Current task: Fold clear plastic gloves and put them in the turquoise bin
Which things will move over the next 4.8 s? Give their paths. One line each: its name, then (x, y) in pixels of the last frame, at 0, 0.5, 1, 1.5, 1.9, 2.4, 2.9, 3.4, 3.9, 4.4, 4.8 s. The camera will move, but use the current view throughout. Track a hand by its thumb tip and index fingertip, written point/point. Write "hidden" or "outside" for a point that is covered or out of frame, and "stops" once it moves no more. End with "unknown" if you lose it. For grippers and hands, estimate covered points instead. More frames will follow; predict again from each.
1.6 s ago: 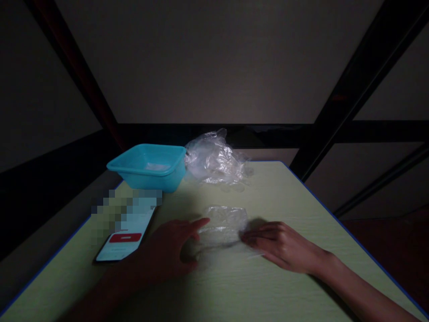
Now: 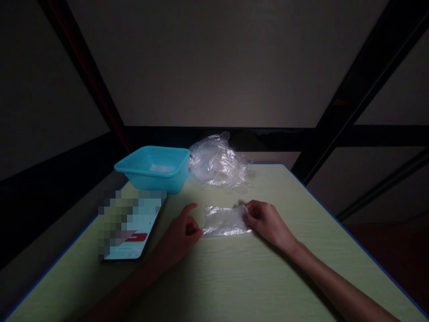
clear plastic glove: (226, 221) (227, 223) (236, 249) (237, 249) (237, 249) (236, 251) (236, 251) (236, 248) (233, 247) (231, 252) (232, 254)
left hand: (201, 231)/(200, 207) (202, 232)/(201, 207) (204, 230)/(209, 216) (221, 260)/(234, 240) (222, 268)/(235, 246) (224, 270)/(235, 247) (222, 270)/(236, 241) (210, 232)/(217, 222) (208, 229)/(214, 219) (207, 227)/(213, 216) (222, 248)/(232, 211)
right hand: (247, 216)/(244, 216) (248, 213)/(247, 200) (248, 223)/(245, 207) (248, 219)/(248, 209) (251, 220)/(246, 217) (237, 247)/(226, 222) (242, 242)/(229, 215) (259, 220)/(244, 212) (247, 229)/(234, 206) (245, 230)/(232, 206) (246, 229)/(230, 210)

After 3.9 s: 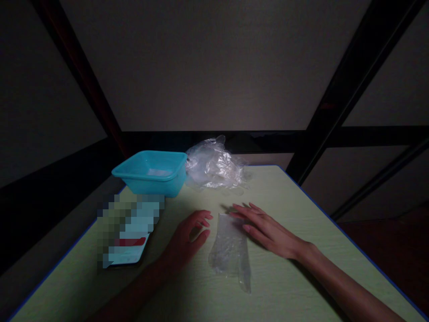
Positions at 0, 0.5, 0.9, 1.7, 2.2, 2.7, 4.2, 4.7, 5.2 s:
clear plastic glove: (231, 247) (229, 251) (230, 253) (232, 254) (228, 242) (230, 239) (229, 239) (229, 236) (223, 223)
left hand: (206, 230)/(212, 221) (205, 229)/(211, 217) (220, 248)/(229, 212) (224, 257)/(235, 220) (220, 241)/(222, 214) (208, 232)/(216, 217) (205, 233)/(209, 220) (215, 227)/(208, 200) (211, 206)/(214, 213)
right hand: (244, 229)/(231, 207) (242, 230)/(229, 207) (243, 229)/(227, 211) (266, 247)/(255, 261) (250, 232)/(239, 238) (251, 229)/(242, 234) (221, 234)/(215, 220) (217, 223)/(216, 219) (223, 197)/(231, 198)

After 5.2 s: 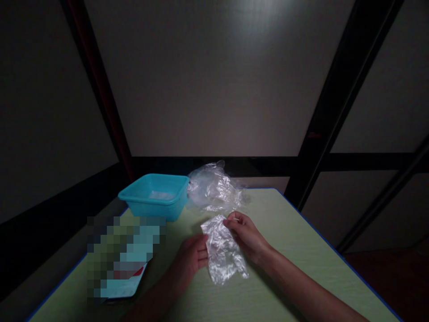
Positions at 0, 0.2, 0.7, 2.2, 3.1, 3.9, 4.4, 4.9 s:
clear plastic glove: (223, 250) (220, 253) (221, 252) (223, 259) (222, 258) stops
left hand: (211, 231)/(214, 238) (212, 244)/(210, 248) (213, 248)/(212, 251) (207, 244)/(211, 237) (218, 267)/(223, 245) (217, 269)/(222, 245) stops
right hand: (222, 222)/(230, 223) (225, 226)/(229, 228) (227, 250)/(230, 255) (228, 254)/(232, 247) (230, 274)/(221, 243) (231, 267)/(222, 243) (233, 268)/(222, 236) (235, 273)/(222, 237)

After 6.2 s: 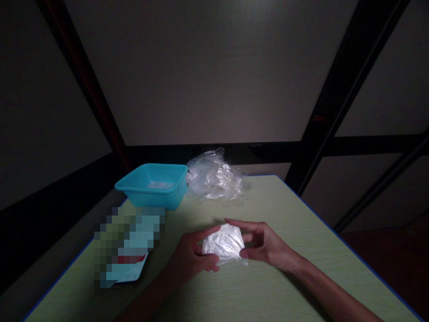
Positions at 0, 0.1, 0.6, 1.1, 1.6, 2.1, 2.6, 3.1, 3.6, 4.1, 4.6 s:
clear plastic glove: (224, 243) (224, 243) (224, 240) (226, 236) (230, 246) (226, 236) (227, 234) (226, 207) (225, 197) (223, 188) (188, 164)
turquoise plastic bin: (154, 186) (154, 186) (154, 186) (154, 186) (154, 186) (154, 186) (154, 186) (154, 186) (156, 183) (171, 182) (172, 183)
left hand: (221, 260)/(220, 229) (220, 260)/(219, 228) (218, 258)/(211, 212) (217, 243)/(213, 221) (225, 244)/(216, 262) (223, 239)/(219, 255) (223, 243)/(225, 258) (191, 217)/(200, 213) (171, 195)/(179, 195) (180, 202)/(190, 204) (184, 204)/(195, 204)
right hand: (239, 260)/(224, 222) (239, 260)/(224, 221) (238, 257)/(224, 220) (237, 239)/(229, 219) (236, 238)/(230, 228) (229, 242)/(223, 223) (230, 236)/(227, 218) (229, 208)/(227, 196) (226, 196)/(226, 187) (224, 187)/(222, 178) (191, 164)/(187, 160)

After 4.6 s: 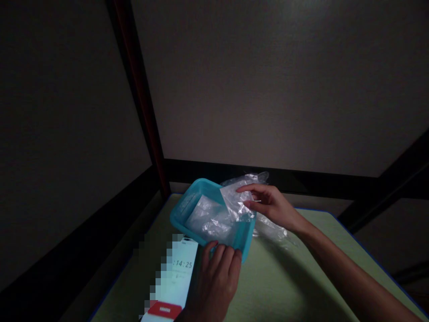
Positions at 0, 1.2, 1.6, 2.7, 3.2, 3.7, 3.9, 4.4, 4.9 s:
clear plastic glove: (238, 201) (224, 223) (223, 225) (221, 225) (221, 224) (221, 224) (221, 224) (204, 213) (204, 213)
left hand: (232, 258)/(241, 254) (233, 256)/(242, 253) (233, 256)/(242, 254) (233, 255)/(242, 252) (232, 255)/(241, 253) (231, 254)/(241, 253) (231, 254)/(241, 252) (231, 254)/(241, 252) (228, 248)/(237, 246)
right hand: (243, 203)/(236, 194) (225, 212)/(209, 197) (228, 229)/(218, 209) (222, 226)/(219, 220) (228, 221)/(224, 218) (216, 226)/(214, 221) (230, 224)/(219, 225) (241, 202)/(229, 206) (294, 239)/(287, 243)

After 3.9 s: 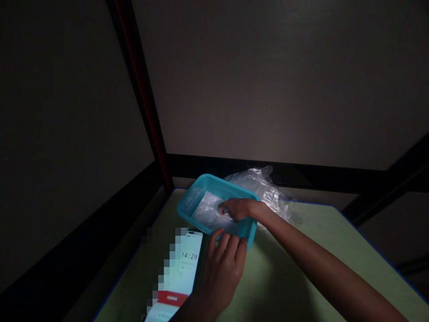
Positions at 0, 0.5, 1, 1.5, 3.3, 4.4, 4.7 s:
clear plastic glove: (225, 217) (208, 206) stops
turquoise plastic bin: (219, 210) (218, 210) (217, 209) (197, 203) (196, 206) stops
clear plastic glove: hidden hidden hidden hidden (264, 213) (315, 242) outside
left hand: (235, 246)/(245, 244) (236, 246)/(245, 244) (232, 241)/(241, 238) (215, 217)/(222, 215) (251, 235)/(253, 231) (270, 233)/(288, 245) (256, 302)/(258, 313)
right hand: (233, 218)/(222, 219) (245, 196)/(233, 200) (298, 231)/(291, 236) (286, 242)/(270, 229) (273, 282)/(252, 262) unknown

